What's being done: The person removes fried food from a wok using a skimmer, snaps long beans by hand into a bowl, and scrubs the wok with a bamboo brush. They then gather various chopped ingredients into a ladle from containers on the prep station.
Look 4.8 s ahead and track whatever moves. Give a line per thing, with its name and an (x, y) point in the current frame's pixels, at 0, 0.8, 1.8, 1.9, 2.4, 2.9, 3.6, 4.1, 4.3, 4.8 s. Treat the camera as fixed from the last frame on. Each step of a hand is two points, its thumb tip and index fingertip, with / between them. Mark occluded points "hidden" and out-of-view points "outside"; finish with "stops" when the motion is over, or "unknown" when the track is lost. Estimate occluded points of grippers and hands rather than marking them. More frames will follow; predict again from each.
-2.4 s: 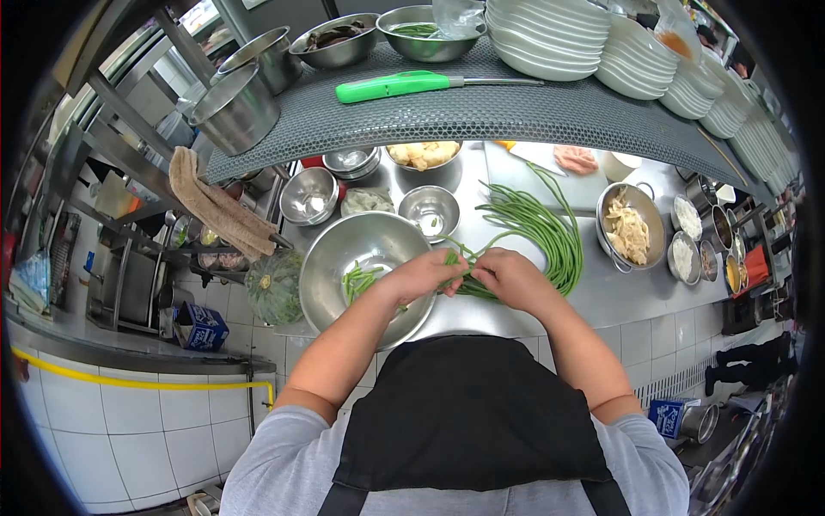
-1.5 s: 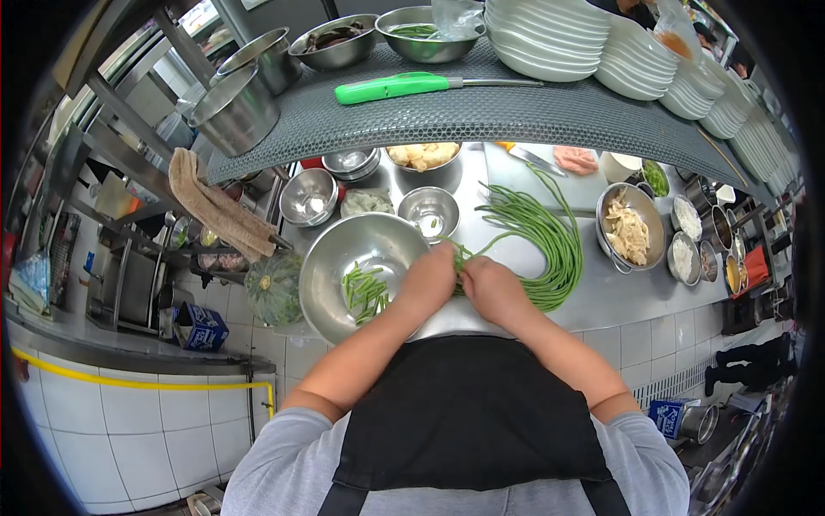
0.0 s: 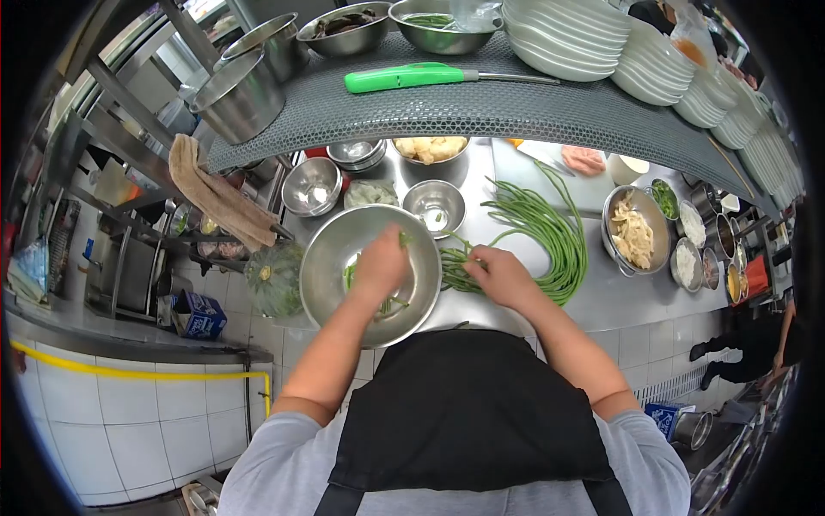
short green bean piece: hidden (461, 316) (423, 263) (426, 261) (429, 262) (427, 275) (425, 276) (426, 269) (423, 270) (415, 266)
left hand: (402, 248)/(397, 234) (347, 278)/(342, 267) (419, 271)/(417, 261) (421, 269)/(421, 261) (423, 264)/(416, 265) (419, 276)/(413, 276) (416, 282)/(418, 267) (420, 276)/(421, 269) (419, 276)/(418, 270) (391, 269)/(387, 255)
right hand: (469, 270)/(474, 267) (468, 318)/(465, 312) (434, 270)/(435, 266) (436, 268)/(438, 264) (432, 265)/(437, 267) (437, 273)/(440, 272) (432, 286)/(434, 289) (435, 273)/(436, 271) (431, 274)/(433, 270) (427, 260)/(422, 262)

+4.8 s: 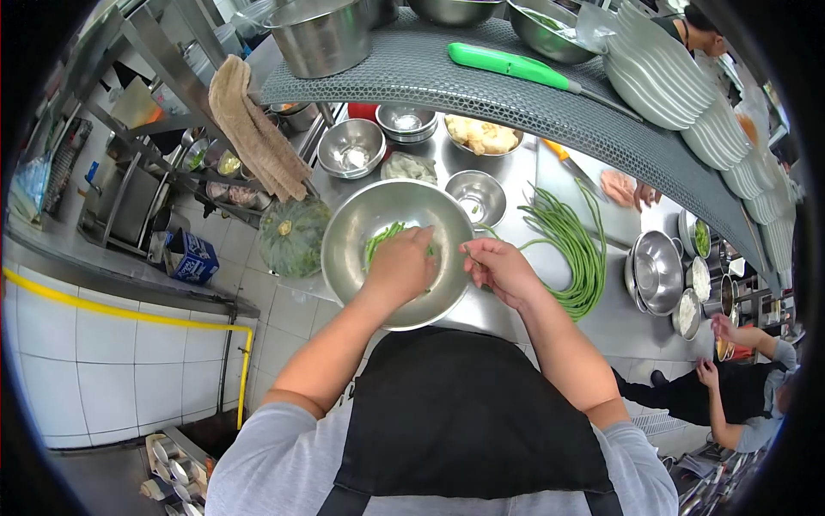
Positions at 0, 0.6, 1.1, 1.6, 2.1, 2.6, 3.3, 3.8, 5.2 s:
bundle of long green beans: (580, 252) (580, 252) (580, 252) (580, 252) (594, 272) (600, 280) (621, 252) (405, 209) hidden
left hand: (434, 253)/(432, 238) (441, 247)/(442, 242) (433, 249)/(430, 250) (393, 242)/(390, 237) (548, 307)/(562, 286) (559, 305)/(563, 295) (600, 312)/(617, 273) (371, 219)/(374, 216) (620, 461)/(622, 457)
right hand: (471, 252)/(465, 252) (455, 256)/(450, 263) (441, 251)/(449, 252) (494, 194)/(500, 200) (569, 354)/(569, 351) (601, 387)/(604, 380) (601, 315)/(613, 274) (421, 254)/(433, 238) (546, 492)/(540, 494)

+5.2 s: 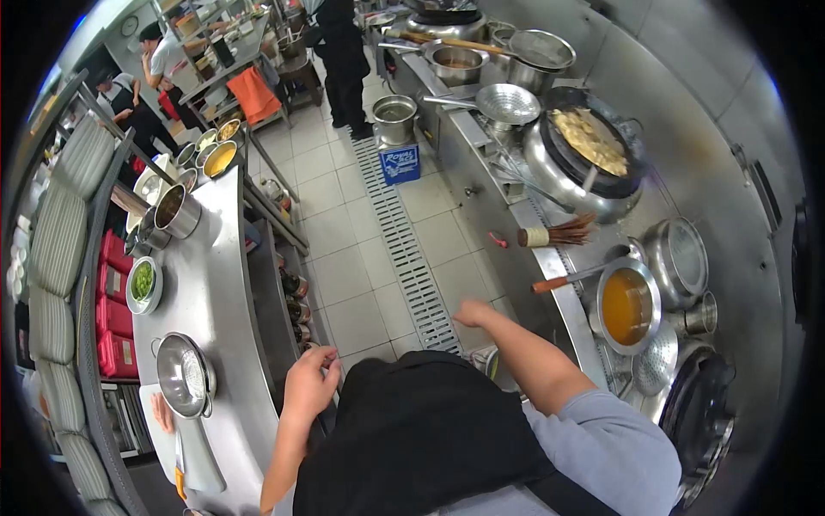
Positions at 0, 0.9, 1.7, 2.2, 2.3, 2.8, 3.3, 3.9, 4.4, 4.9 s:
wire mesh skimmer: (603, 142) (603, 142) (620, 126) (639, 146) (631, 147) (587, 122) (603, 127) (626, 87) (630, 146) (589, 125)
perforated steel strainer ladle: (508, 103) (508, 103) (508, 103) (509, 102) (509, 104) (506, 104) (509, 75) (583, 97) (549, 57) (520, 50)
left hand: (335, 362)/(332, 352) (303, 224)/(302, 225) (412, 178)/(412, 180) (437, 100)/(436, 92) (437, 100)/(437, 93) (464, 116)/(460, 117) (454, 99)/(453, 99) (549, 103)/(544, 103) (507, 70)/(501, 69) (478, 66)/(472, 65)
right hand: (452, 316)/(461, 311) (477, 225)/(487, 224) (642, 177)/(641, 176) (662, 194)/(661, 196) (647, 186)/(647, 189) (572, 149)/(572, 152) (586, 153)/(584, 154) (616, 147)/(624, 147) (630, 182)/(628, 186) (584, 153)/(584, 155)

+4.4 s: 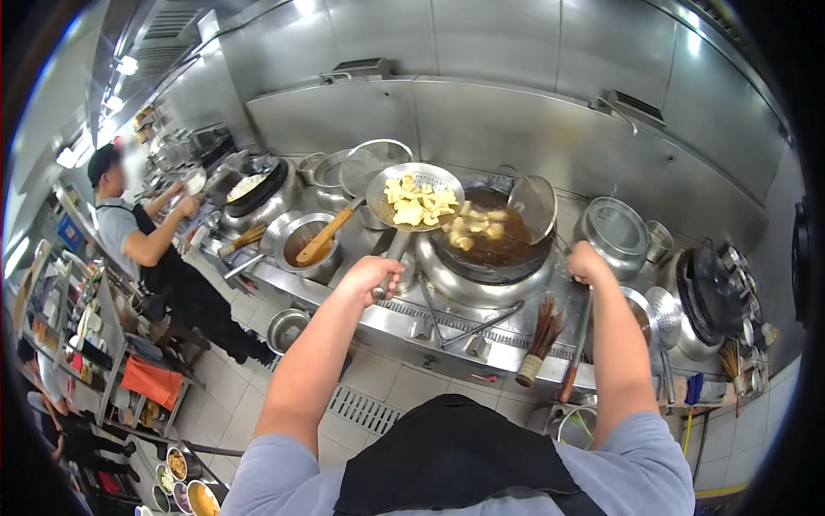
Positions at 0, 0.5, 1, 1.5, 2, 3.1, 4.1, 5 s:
wire mesh skimmer: (531, 210) (480, 221) (495, 211) (472, 222) (493, 213) (543, 194) (545, 170) (382, 161)
perforated steel strainer ladle: (415, 197) (386, 217) (381, 239) (382, 249) (388, 253) (385, 266) stops
left hand: (402, 267)/(397, 272) (372, 287)/(366, 292) (366, 309)/(362, 313) (366, 317)/(363, 319) (371, 321)/(369, 323) (369, 322)/(366, 326) (342, 438)/(340, 429) (337, 496)/(334, 494)
right hand: (571, 262)/(572, 267) (512, 268)/(513, 270) (538, 270)/(541, 271) (532, 281)/(532, 279) (553, 273)/(552, 275) (581, 262)/(586, 252) (571, 262)/(576, 254) (386, 207)/(384, 210)

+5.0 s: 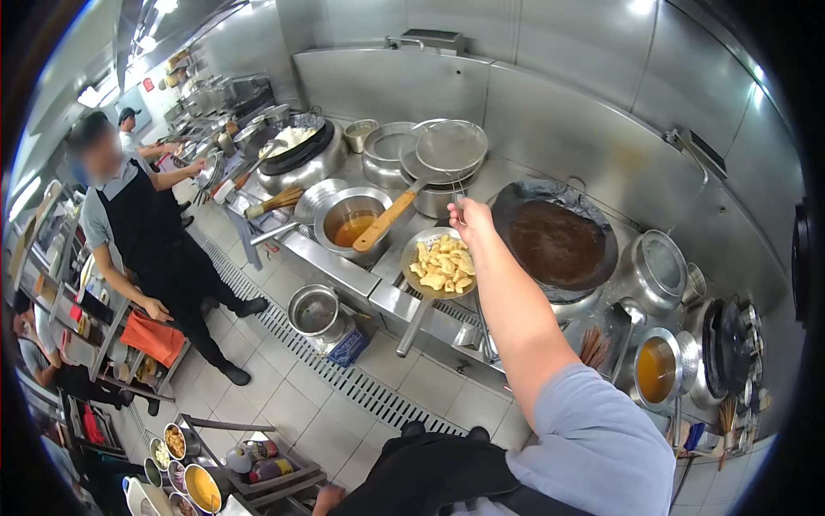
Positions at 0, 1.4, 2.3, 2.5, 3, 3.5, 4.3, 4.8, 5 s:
perforated steel strainer ladle: (438, 263) (470, 289) (718, 372) (704, 369) (738, 325) (479, 296) (504, 302) hidden hidden
left hand: (345, 492)/(341, 489) (326, 438)/(323, 437) (414, 468)/(406, 468) (423, 473)/(414, 471) (397, 482)/(395, 476) (376, 485)/(373, 481) (454, 433)/(446, 432) (604, 510)/(602, 505) outside
right hand: (461, 202)/(457, 204) (487, 411)/(485, 399) (690, 426)/(689, 426) (679, 420)/(681, 420) (696, 417)/(706, 406) (521, 381)/(522, 381) (546, 481)/(552, 466) outside outside

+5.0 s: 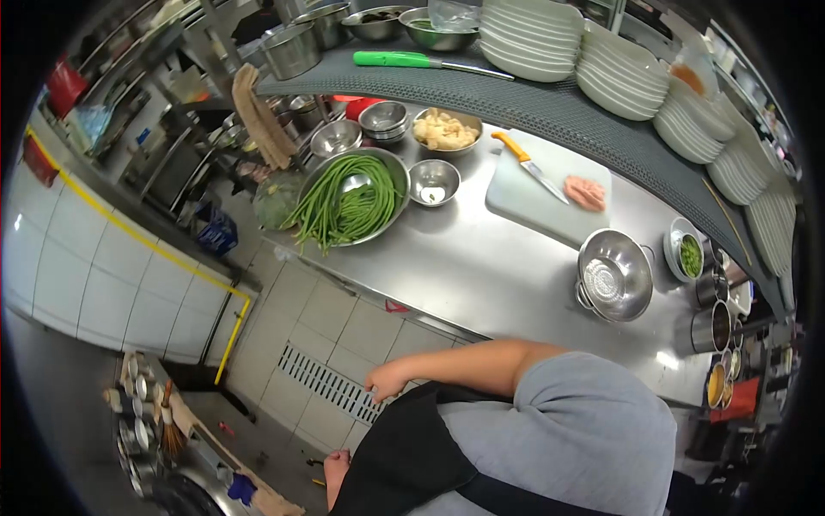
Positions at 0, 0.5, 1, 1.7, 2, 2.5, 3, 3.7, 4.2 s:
bamboo wok brush: (170, 432) (170, 432) (170, 432) (170, 432) (170, 432) (170, 432) (170, 438) outside outside
blue cloth: (241, 489) (241, 489) (241, 489) (241, 489) (241, 489) (241, 489) (241, 489) (243, 497) outside
left hand: (344, 450)/(348, 459) (321, 463)/(320, 467) (312, 442)/(312, 441) (232, 407)/(220, 413) (227, 409)/(217, 420) (237, 417)/(238, 430) (268, 425)/(275, 432) (239, 493)/(248, 504) outside
right hand: (373, 405)/(367, 391) (341, 372)/(340, 357) (298, 350)/(304, 341) (215, 297)/(220, 292) (221, 290)/(224, 284) (198, 322)/(200, 319) (170, 417)/(163, 423) (162, 502)/(162, 510) (177, 515)/outside

